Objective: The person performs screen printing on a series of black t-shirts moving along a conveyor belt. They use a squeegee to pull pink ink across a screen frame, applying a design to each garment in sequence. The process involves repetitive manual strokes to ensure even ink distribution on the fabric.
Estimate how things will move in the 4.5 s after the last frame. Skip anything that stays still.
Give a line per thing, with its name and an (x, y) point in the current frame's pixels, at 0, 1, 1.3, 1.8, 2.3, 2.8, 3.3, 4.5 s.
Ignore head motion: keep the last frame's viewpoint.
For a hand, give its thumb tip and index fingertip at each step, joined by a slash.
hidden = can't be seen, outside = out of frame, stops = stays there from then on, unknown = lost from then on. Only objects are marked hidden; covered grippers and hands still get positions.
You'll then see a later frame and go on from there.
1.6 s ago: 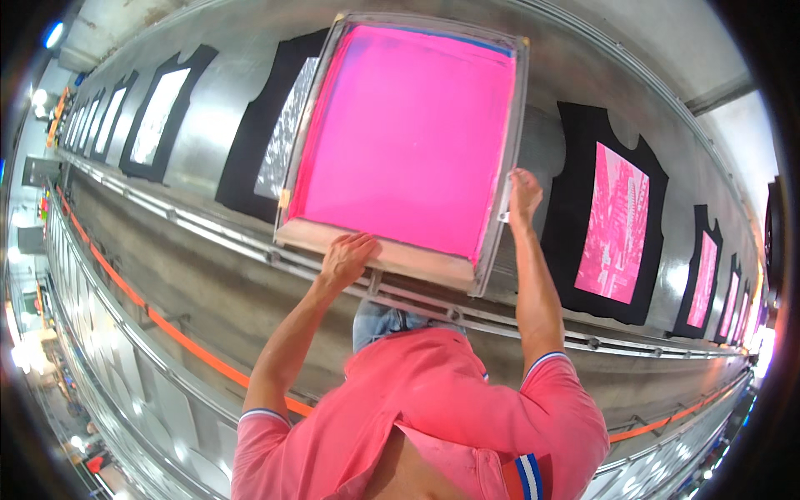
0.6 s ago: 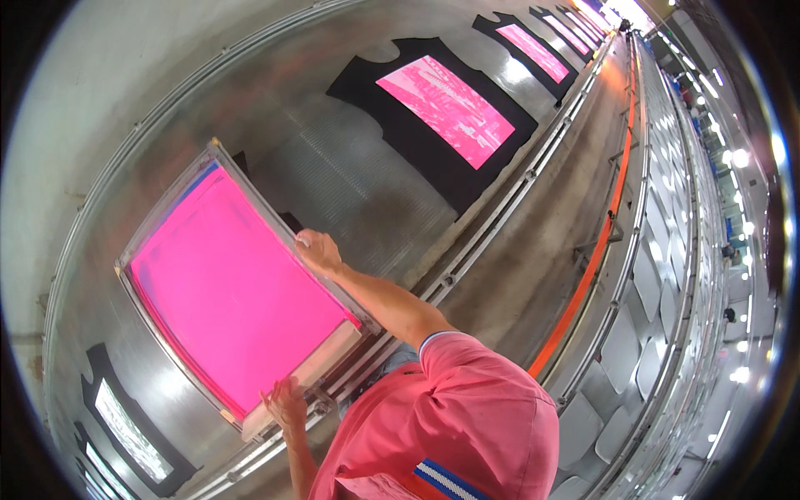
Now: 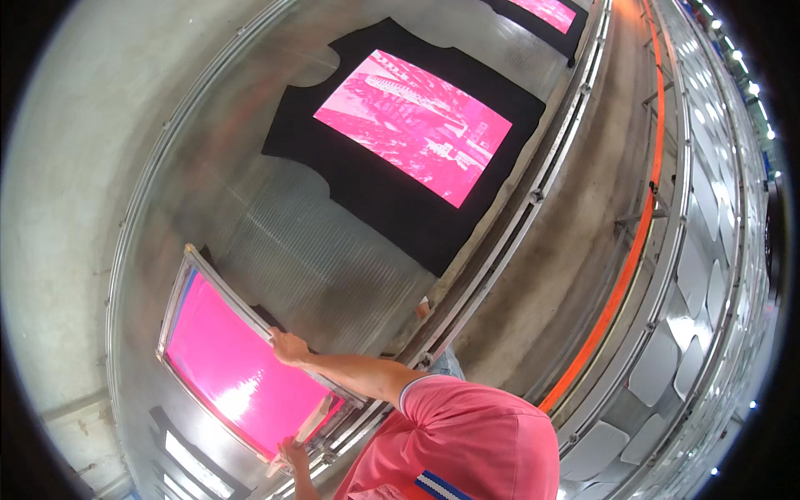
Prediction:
wooden squeegee: (304, 431) (301, 442) (296, 435) (299, 423) (313, 425) (246, 389) (185, 313) (309, 427)
left hand: (301, 442)/(291, 437) (297, 450)/(294, 442) (293, 440)/(287, 436) (303, 434)/(291, 431) (304, 440)/(302, 432) (247, 394)/(248, 388) (177, 346)/(176, 340) (289, 452)/(284, 441)
right hand: (274, 340)/(272, 331) (276, 361)/(268, 341) (276, 354)/(268, 333) (278, 339)/(272, 321) (282, 322)/(284, 319) (255, 356)/(258, 346) (198, 276)/(197, 273) (338, 397)/(325, 394)

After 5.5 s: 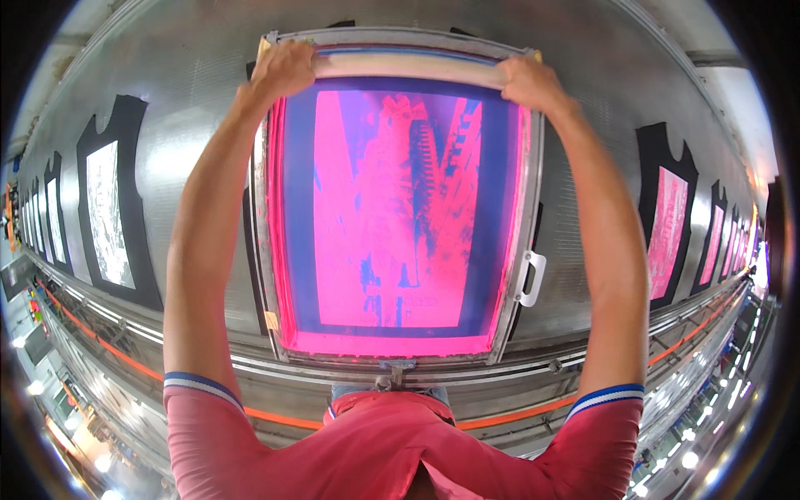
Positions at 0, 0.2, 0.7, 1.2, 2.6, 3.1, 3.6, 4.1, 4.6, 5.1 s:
metal screen printing frame with pink mesh: (398, 200) (398, 200) (398, 200) (398, 200) (388, 196) (395, 198) (407, 218) (403, 224) (395, 219) (310, 213)
wooden squeegee: (408, 66) (407, 67) (400, 160) (390, 312) (381, 312) (387, 294) (418, 68) (404, 146) (389, 357) (315, 352)
left hand: (301, 64)/(306, 64) (297, 68)/(307, 60) (286, 159)/(306, 143) (296, 306)/(311, 289) (360, 319)/(361, 312) (357, 298)/(361, 291) (387, 61)/(393, 57) (377, 146)/(391, 136) (381, 362)/(386, 343) (315, 357)/(314, 349)
right hand: (512, 84)/(501, 79) (511, 87)/(497, 73) (505, 175)/(489, 155) (475, 313)/(468, 295) (535, 233)/(541, 219) (542, 242)/(534, 236) (548, 257)/(539, 251) (550, 247)/(545, 241) (549, 228)/(543, 224) (530, 244)/(521, 238)

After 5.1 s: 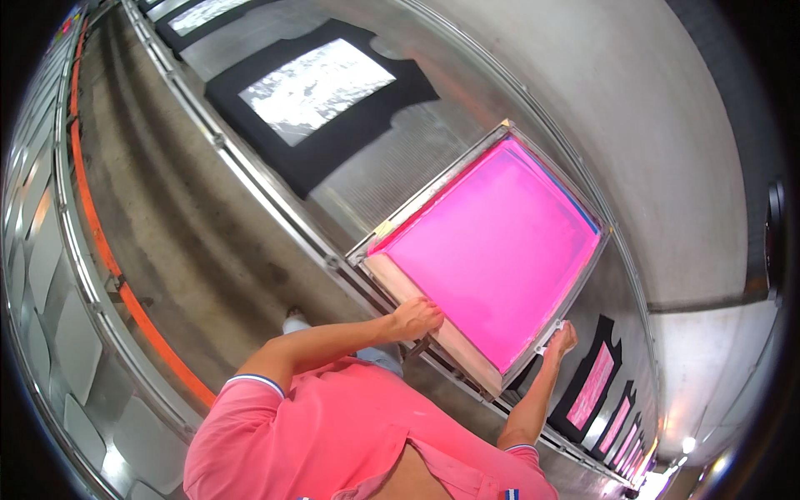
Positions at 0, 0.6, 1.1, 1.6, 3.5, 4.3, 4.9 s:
metal screen printing frame with pink mesh: (490, 250) (343, 120) (323, 107) stops
wooden squeegee: (432, 325) (279, 165) (259, 145) (249, 138) (253, 138) (329, 85) (384, 59)
left hand: (429, 328)/(434, 322) (270, 159)/(274, 156) (251, 144)/(254, 142) (247, 138)/(251, 135) (224, 108)/(237, 108) (297, 58)/(305, 63) (350, 32)/(357, 35)
right hand: (567, 319)/(562, 317) (427, 171)/(420, 172) (399, 158)/(396, 158) (395, 168)/(396, 171) (290, 176)/(292, 169) (367, 115)/(365, 114) (424, 86)/(421, 86)

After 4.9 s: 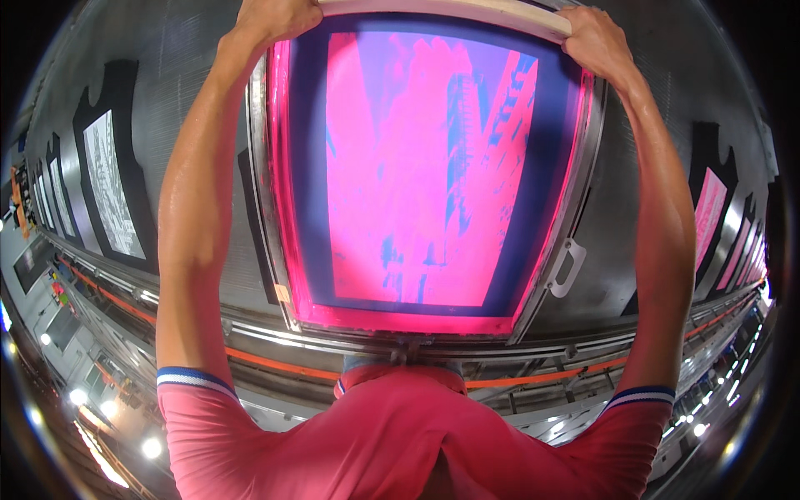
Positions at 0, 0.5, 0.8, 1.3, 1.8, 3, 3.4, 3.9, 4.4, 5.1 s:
metal screen printing frame with pink mesh: (422, 162) (422, 162) (422, 162) (422, 162) (422, 162) (420, 171) (431, 170) (435, 181) (432, 176) (633, 258)
wooden squeegee: (444, 7) (429, 148) (416, 257) (407, 318) (406, 304) (405, 278) (437, 116) (483, 11) (409, 279) (550, 367)
left hand: (300, 7)/outside (297, 144)/(319, 119) (303, 253)/(324, 229) (324, 318)/(334, 307) (396, 306)/(399, 299) (381, 277)/(378, 274) (403, 111)/(402, 108) outside (397, 281)/(408, 259) (550, 371)/(553, 361)
right hand: (574, 41)/(555, 28) (553, 172)/(532, 147) (515, 268)/(506, 250) (481, 328)/(478, 313) (531, 323)/(548, 294) (581, 235)/(581, 218) (582, 246)/(583, 228) (589, 258)/(585, 247) (593, 230)/(589, 219) (701, 335)/(700, 326)

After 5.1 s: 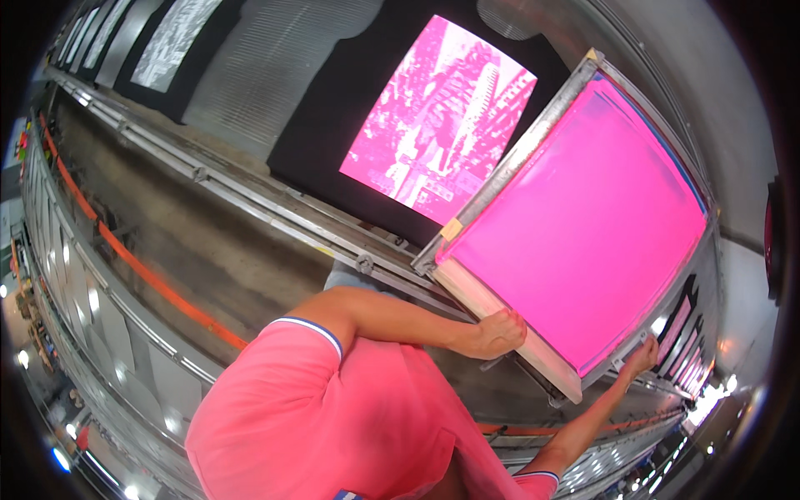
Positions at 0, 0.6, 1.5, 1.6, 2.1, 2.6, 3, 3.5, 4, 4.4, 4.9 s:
metal screen printing frame with pink mesh: (588, 231) (515, 154) (438, 124) (435, 131) (433, 126) (433, 139) (433, 139) (433, 139) (433, 139) (432, 122) (434, 126)
wooden squeegee: (510, 329) (465, 269) (388, 221) (388, 220) (405, 186) (500, 38) (488, 48) (432, 140) (389, 228) (391, 218) (392, 225)
left hand: (510, 334)/(514, 322) (445, 271)/(453, 261) (376, 216)/(378, 212) (377, 218)/(376, 217) (397, 184)/(404, 182) (443, 7)/(442, 5) (428, 13)/(439, 14) (364, 104)/(381, 102) (316, 196)/(339, 187) (356, 208)/(361, 192) (374, 216)/(379, 213)
right hand: (650, 337)/(647, 333) (603, 240)/(598, 234) (550, 192)/(548, 190) (550, 192)/(548, 190) (541, 184)/(542, 176) (553, 80)/(550, 74) (548, 89)/(542, 80) (503, 187)/(498, 169) (450, 262)/(453, 241) (524, 204)/(546, 200) (540, 195)/(539, 191)

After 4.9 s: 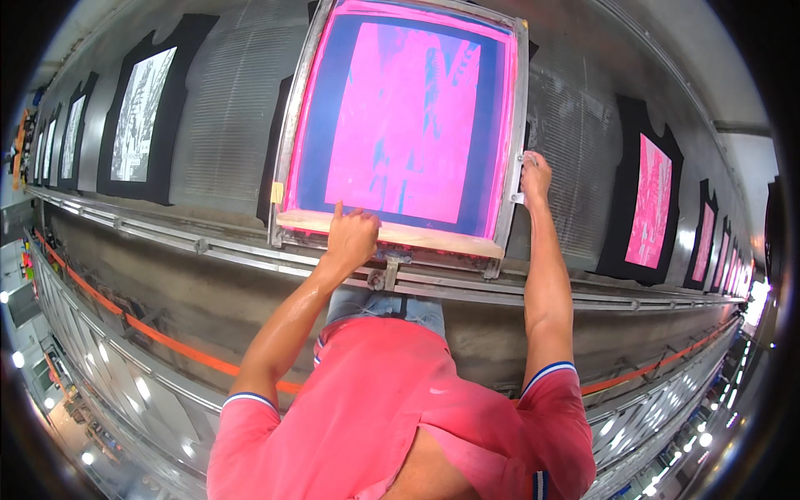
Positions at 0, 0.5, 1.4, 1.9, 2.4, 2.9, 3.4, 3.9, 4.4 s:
metal screen printing frame with pink mesh: (402, 125) (403, 125) (405, 128) (414, 135) (417, 128) (414, 121) (338, 84) (191, 91) (179, 105)
wooden squeegee: (390, 234) (390, 234) (397, 174) (430, 3) (413, 113) (388, 248) (283, 215) (160, 193) (139, 193)
left hand: (371, 231)/(374, 226) (365, 231)/(368, 229) (362, 173)/(369, 171) outside (394, 112)/(398, 109) (379, 255)/(382, 232) (272, 224)/(275, 214) (142, 197)/(149, 185) (124, 194)/(130, 185)
right hand: (525, 154)/(523, 151) (528, 154)/(525, 152) (531, 160)/(530, 157) (537, 172)/(533, 168) (537, 155)/(534, 156) (551, 144)/(548, 142) (476, 94)/(477, 92) (229, 87)/(235, 87) (196, 106)/(203, 106)

